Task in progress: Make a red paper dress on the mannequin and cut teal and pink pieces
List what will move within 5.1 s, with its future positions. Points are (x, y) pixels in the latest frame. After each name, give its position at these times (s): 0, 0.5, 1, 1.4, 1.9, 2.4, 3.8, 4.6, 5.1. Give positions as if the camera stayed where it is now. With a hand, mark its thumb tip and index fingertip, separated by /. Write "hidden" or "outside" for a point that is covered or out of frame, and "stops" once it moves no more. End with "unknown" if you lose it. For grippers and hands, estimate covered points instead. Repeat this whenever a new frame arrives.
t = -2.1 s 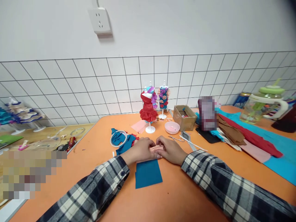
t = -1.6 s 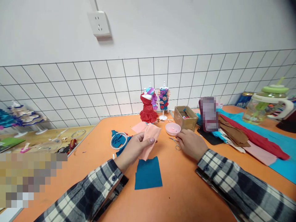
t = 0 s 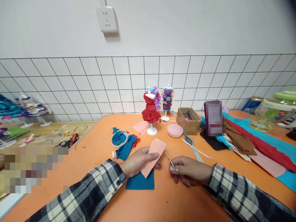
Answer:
folded pink fabric piece: (153, 157) (155, 160) (156, 161) (156, 163) (155, 163) (157, 159) (156, 168) (154, 170) (154, 173)
small metal scissors: (171, 163) (169, 170) (169, 169) (168, 171) (168, 171) (168, 164) (168, 169) (171, 170) (172, 174)
left hand: (160, 155)/(158, 157) (164, 161)/(162, 164) (165, 162)/(162, 166) (164, 165)/(161, 168) (164, 165)/(161, 169) (162, 157)/(165, 165) (164, 160)/(164, 171) (165, 162)/(162, 173) (166, 165)/(164, 177)
right hand: (167, 170)/(174, 175) (164, 179)/(174, 182) (165, 179)/(172, 181) (165, 180)/(170, 183) (164, 179)/(170, 183) (166, 172)/(170, 178) (162, 180)/(161, 183) (167, 181)/(171, 182) (168, 184)/(170, 185)

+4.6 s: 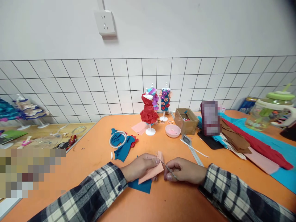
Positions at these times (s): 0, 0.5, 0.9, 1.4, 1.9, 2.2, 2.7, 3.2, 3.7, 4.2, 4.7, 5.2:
folded pink fabric piece: (152, 170) (152, 173) (152, 173) (152, 175) (151, 179) (151, 180) (153, 174) (153, 158) (154, 159) (149, 159) (148, 159) hidden
small metal scissors: (168, 170) (169, 173) (168, 172) (169, 171) (168, 174) (168, 175) (180, 161) (180, 157) (178, 158) (177, 159) (176, 159) hidden
teal fabric square: (140, 185) (140, 185) (140, 185) (140, 185) (140, 185) (140, 185) (140, 185) (140, 185) (140, 185) (140, 185) (138, 180) (148, 168)
small pink fabric scrap: hidden hidden hidden hidden hidden hidden (167, 166) (167, 166) (167, 166) (164, 167) (170, 151) (145, 146)
left hand: (162, 161)/(160, 173) (163, 164)/(162, 177) (163, 165)/(161, 180) (163, 166)/(162, 179) (164, 172)/(156, 182) (163, 172)/(156, 181) (162, 162)/(162, 174) (156, 156)/(161, 148) (159, 160)/(159, 155) (152, 159)/(152, 155) (151, 158)/(153, 155) (171, 205)/(169, 208)
right hand: (165, 180)/(169, 182) (165, 183)/(168, 185) (163, 185)/(166, 186) (167, 185)/(168, 186) (168, 191)/(169, 191) (167, 190)/(168, 191) (186, 166)/(181, 173) (178, 164)/(178, 151) (178, 165)/(179, 156) (170, 169)/(166, 165) (174, 151)/(171, 148) (154, 145)/(149, 146)

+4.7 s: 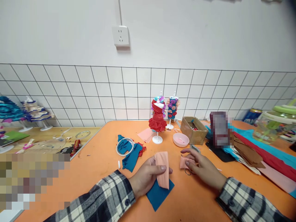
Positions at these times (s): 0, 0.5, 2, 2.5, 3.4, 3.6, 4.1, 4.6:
folded pink fabric piece: (162, 170) hidden (161, 169) (147, 164) (149, 165) (147, 161) (163, 191) (160, 168)
small metal scissors: (188, 171) hidden hidden hidden (173, 156) (173, 156) (182, 161) (182, 161)
teal fabric square: (159, 194) (163, 180) (164, 163) (164, 171) stops
small pink fabric scrap: (184, 162) (159, 155) (141, 143) stops
left hand: (167, 170)/(166, 165) outside (167, 170)/(166, 164) (152, 162)/(151, 157) (151, 158)/(153, 160) (150, 156)/(151, 154) (168, 194)/(164, 160) (164, 169)/(166, 174)
right hand: (186, 162)/(181, 158) (165, 154)/(160, 155) (168, 158)/(164, 148) (176, 163)/(179, 162) (179, 162)/(175, 157) (179, 164)/(174, 162) (168, 181)/(164, 181) (167, 174)/(165, 175)

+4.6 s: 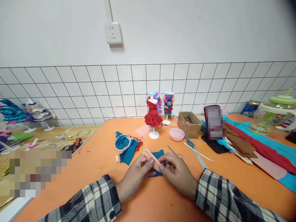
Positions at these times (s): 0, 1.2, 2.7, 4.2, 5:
folded pink fabric piece: (153, 160) (161, 158) (154, 162) (157, 166) (156, 155)
small metal scissors: (175, 154) hidden (176, 152) (172, 183) (166, 173)
left hand: (155, 161)/(158, 165) (155, 168)/(157, 152) (153, 163)/(156, 152) (156, 166)/(151, 146) (154, 158)/(158, 154)
right hand: (159, 165)/(158, 166) (176, 144)/(175, 149) (181, 155)/(180, 156) (174, 198)/(175, 191) (162, 187)/(166, 180)

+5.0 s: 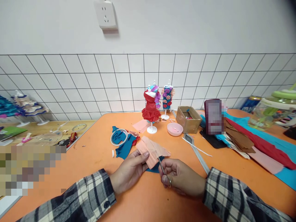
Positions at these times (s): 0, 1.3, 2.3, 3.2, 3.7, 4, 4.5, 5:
folded pink fabric piece: (153, 151) (151, 155) (156, 153) (157, 154) (160, 154) (158, 159) (155, 163) (154, 162)
left hand: (150, 154)/(155, 150) (154, 159)/(156, 149) (156, 161)/(156, 148) (154, 158)/(158, 151) (153, 157)/(159, 152) (153, 157)/(159, 153) (154, 159)/(160, 158) (152, 155)/(157, 154)
right hand: (158, 183)/(162, 177) (155, 185)/(160, 183) (153, 183)/(159, 183) (153, 181)/(159, 183) (153, 181)/(158, 180) (153, 184)/(157, 176) (152, 181)/(154, 179) (153, 182)/(155, 176)

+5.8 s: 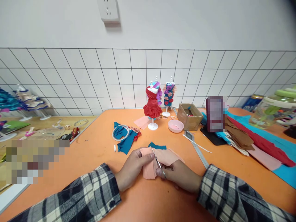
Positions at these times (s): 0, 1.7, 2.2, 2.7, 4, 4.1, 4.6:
folded pink fabric piece: (157, 160) (161, 161) (161, 166) (161, 166) (158, 175) (158, 175) (156, 171)
small metal scissors: (159, 164) (162, 168) (165, 171) (164, 172) (164, 172) (163, 172) (176, 165)
left hand: (156, 155)/(161, 156) (154, 157)/(154, 146) (156, 164)/(156, 157) (156, 161)/(155, 162) (161, 171)/(162, 174) (161, 171)/(162, 173) (161, 166)/(160, 169)
right hand: (154, 173)/(156, 171) (159, 179)/(157, 177) (171, 182)/(156, 182) (167, 185)/(158, 183) (166, 184)/(158, 177) (167, 185)/(157, 176) (189, 159)/(175, 190)

